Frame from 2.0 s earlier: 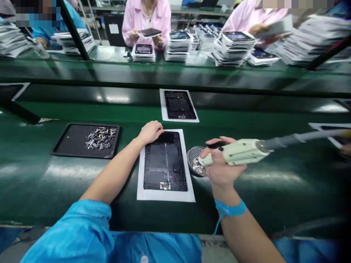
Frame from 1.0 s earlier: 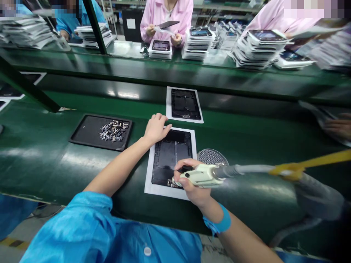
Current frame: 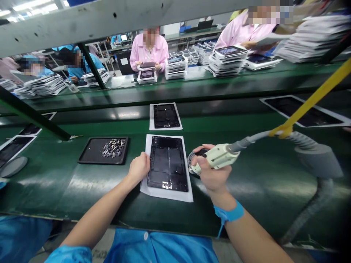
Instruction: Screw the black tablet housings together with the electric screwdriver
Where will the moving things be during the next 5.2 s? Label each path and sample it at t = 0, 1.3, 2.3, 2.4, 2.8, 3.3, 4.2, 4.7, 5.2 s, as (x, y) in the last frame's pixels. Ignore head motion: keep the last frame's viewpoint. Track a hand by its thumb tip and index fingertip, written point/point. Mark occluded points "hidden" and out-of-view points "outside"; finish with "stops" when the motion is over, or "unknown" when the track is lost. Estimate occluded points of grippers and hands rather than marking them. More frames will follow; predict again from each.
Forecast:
pale green electric screwdriver: (217, 157) (215, 155) (225, 151) (227, 152) (223, 152) (223, 152) (224, 152) (226, 152) (224, 149)
black tablet housing on white sheet: (167, 164) (86, 121) stops
black tablet housing on white sheet: (166, 116) (157, 114) (170, 192) (172, 194) stops
left hand: (146, 157)/(147, 160) (155, 131)/(156, 129) (171, 239)/(168, 234) (172, 245)/(168, 235) (119, 155)/(120, 157) (113, 156)/(114, 159) (148, 160)/(150, 162) (149, 160)/(151, 157) (150, 153)/(151, 156)
right hand: (196, 155)/(203, 148) (195, 153)/(199, 147) (203, 149)/(209, 144) (202, 150)/(209, 144) (200, 150)/(208, 145) (200, 150)/(207, 145) (200, 151)/(207, 145) (202, 150)/(209, 145) (202, 147)/(211, 142)

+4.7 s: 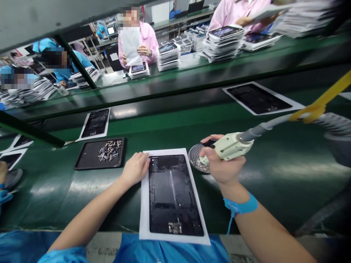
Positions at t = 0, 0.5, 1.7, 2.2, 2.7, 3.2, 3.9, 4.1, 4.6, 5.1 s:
pale green electric screwdriver: (230, 147) (227, 143) (217, 143) (157, 142) (155, 143) (230, 138) (229, 140) (229, 140) (228, 140) (200, 155)
black tablet housing on white sheet: (173, 194) (173, 194) (173, 194) (173, 194) (173, 194) (173, 194) (165, 156) stops
left hand: (148, 160)/(150, 156) (149, 153)/(151, 155) (150, 152)/(152, 155) (149, 151)/(151, 155) (149, 151)/(150, 157) (159, 153)/(157, 149) (158, 129)/(157, 132) stops
right hand: (203, 146)/(211, 140) (203, 143)/(212, 136) (193, 143)/(200, 135) (142, 147)/(148, 138) (141, 149)/(146, 140) (205, 137)/(213, 131) (206, 139)/(214, 133) (205, 140)/(214, 134) (204, 140)/(212, 134) (182, 157)/(186, 148)

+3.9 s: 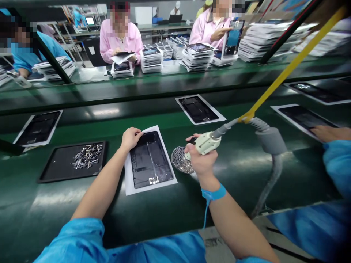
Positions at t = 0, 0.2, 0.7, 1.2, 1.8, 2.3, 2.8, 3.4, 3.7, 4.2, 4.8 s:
pale green electric screwdriver: (205, 143) (205, 143) (204, 144) (183, 158) (166, 165) (200, 151) (203, 149) (195, 150) (187, 151) (186, 150) (206, 142)
black tablet housing on white sheet: (149, 159) (150, 159) (150, 159) (150, 159) (150, 159) (150, 159) (139, 144) (120, 118) (109, 118) stops
black tablet housing on white sheet: (199, 109) (199, 109) (199, 109) (199, 109) (199, 109) (199, 109) (199, 109) (199, 109) (199, 109) (184, 107) (154, 161)
left hand: (141, 132)/(141, 135) (142, 133)/(142, 135) (142, 132)/(142, 135) (142, 133)/(143, 135) (143, 132)/(143, 134) (132, 160)/(122, 164) (117, 136)/(118, 136) (106, 113)/(105, 115) (144, 119)/(142, 117) (168, 125)/(169, 125) (139, 187)/(139, 193)
right hand: (187, 143)/(193, 137) (186, 143)/(193, 137) (185, 143)/(192, 138) (166, 161)/(169, 151) (148, 172)/(152, 162) (180, 152)/(186, 143) (181, 149)/(187, 142) (178, 151)/(182, 144) (172, 153)/(175, 147) (174, 152)/(175, 144) (188, 142)/(191, 138)

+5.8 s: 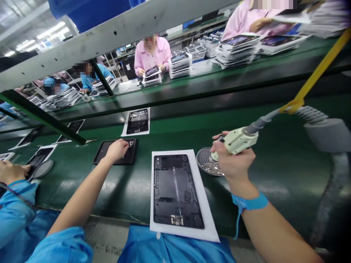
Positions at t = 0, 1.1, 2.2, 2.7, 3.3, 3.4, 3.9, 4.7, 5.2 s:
pale green electric screwdriver: (238, 141) (240, 141) (238, 141) (233, 141) (229, 143) (229, 143) (229, 141) (162, 140) (168, 137)
left hand: (127, 146)/(127, 148) (149, 155)/(148, 155) (154, 157)/(156, 159) (162, 169)/(159, 159) (157, 159)/(158, 155) (156, 158)/(158, 155) (153, 156)/(159, 154) (156, 156)/(162, 157) (155, 157)/(162, 157)
right hand: (212, 140)/(219, 136) (214, 140)/(221, 135) (213, 139)/(219, 136) (210, 141)/(217, 136) (206, 143)/(213, 137) (206, 143)/(213, 138) (205, 140)/(212, 136) (150, 145)/(154, 137) (155, 141)/(160, 134)

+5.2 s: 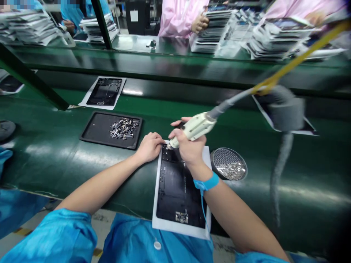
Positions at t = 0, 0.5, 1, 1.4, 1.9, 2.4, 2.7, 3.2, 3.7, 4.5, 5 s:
pale green electric screwdriver: (196, 127) (301, 153) (280, 156) (278, 156) (302, 161) (234, 169) (234, 171) (288, 161) (313, 158) (295, 157) (286, 156)
black tablet housing on white sheet: (180, 186) (183, 183) (183, 154) (185, 150) (185, 150) (185, 150) (185, 150) (185, 150) (185, 150) (184, 148) (178, 134)
left hand: (159, 144)/(166, 145) (173, 144)/(173, 139) (181, 124)/(178, 126) (183, 120)/(181, 122) (185, 121)/(182, 123) (185, 121)/(183, 123) (185, 121)/(184, 123) (184, 120)/(183, 121) (166, 140)/(153, 141) (155, 142)/(154, 147) (166, 117)/(161, 117)
right hand: (175, 129)/(183, 121) (258, 144)/(268, 139) (240, 149)/(251, 143) (239, 150)/(250, 143) (256, 153)/(264, 146) (201, 170)/(197, 159) (198, 171)/(208, 156) (251, 152)/(261, 143) (266, 148)/(278, 142) (255, 149)/(262, 144) (252, 148)/(262, 143)

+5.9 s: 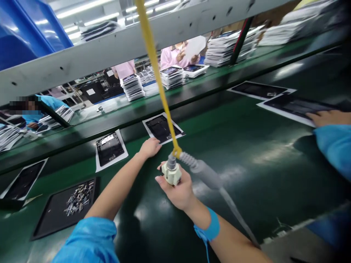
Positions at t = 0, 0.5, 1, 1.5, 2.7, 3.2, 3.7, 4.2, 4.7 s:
pale green electric screwdriver: (172, 172) (164, 171) (173, 158) (178, 161) (180, 162) (180, 164) (180, 164) (178, 166) (178, 166)
black tablet housing on white sheet: (162, 128) (161, 126) (143, 160) (146, 239) stops
left hand: (159, 146)/(159, 144) (161, 141)/(161, 143) (130, 177)/(128, 182) outside (83, 204)/(90, 198) (120, 199)/(124, 199) (127, 206)/(129, 200) (125, 196)/(131, 193) (125, 196)/(131, 193)
right hand: (157, 177)/(159, 168) (155, 175)/(157, 166) (160, 167)/(161, 158) (163, 166)/(168, 160) (163, 167)/(168, 160) (163, 168)/(168, 161) (163, 169)/(168, 162) stops

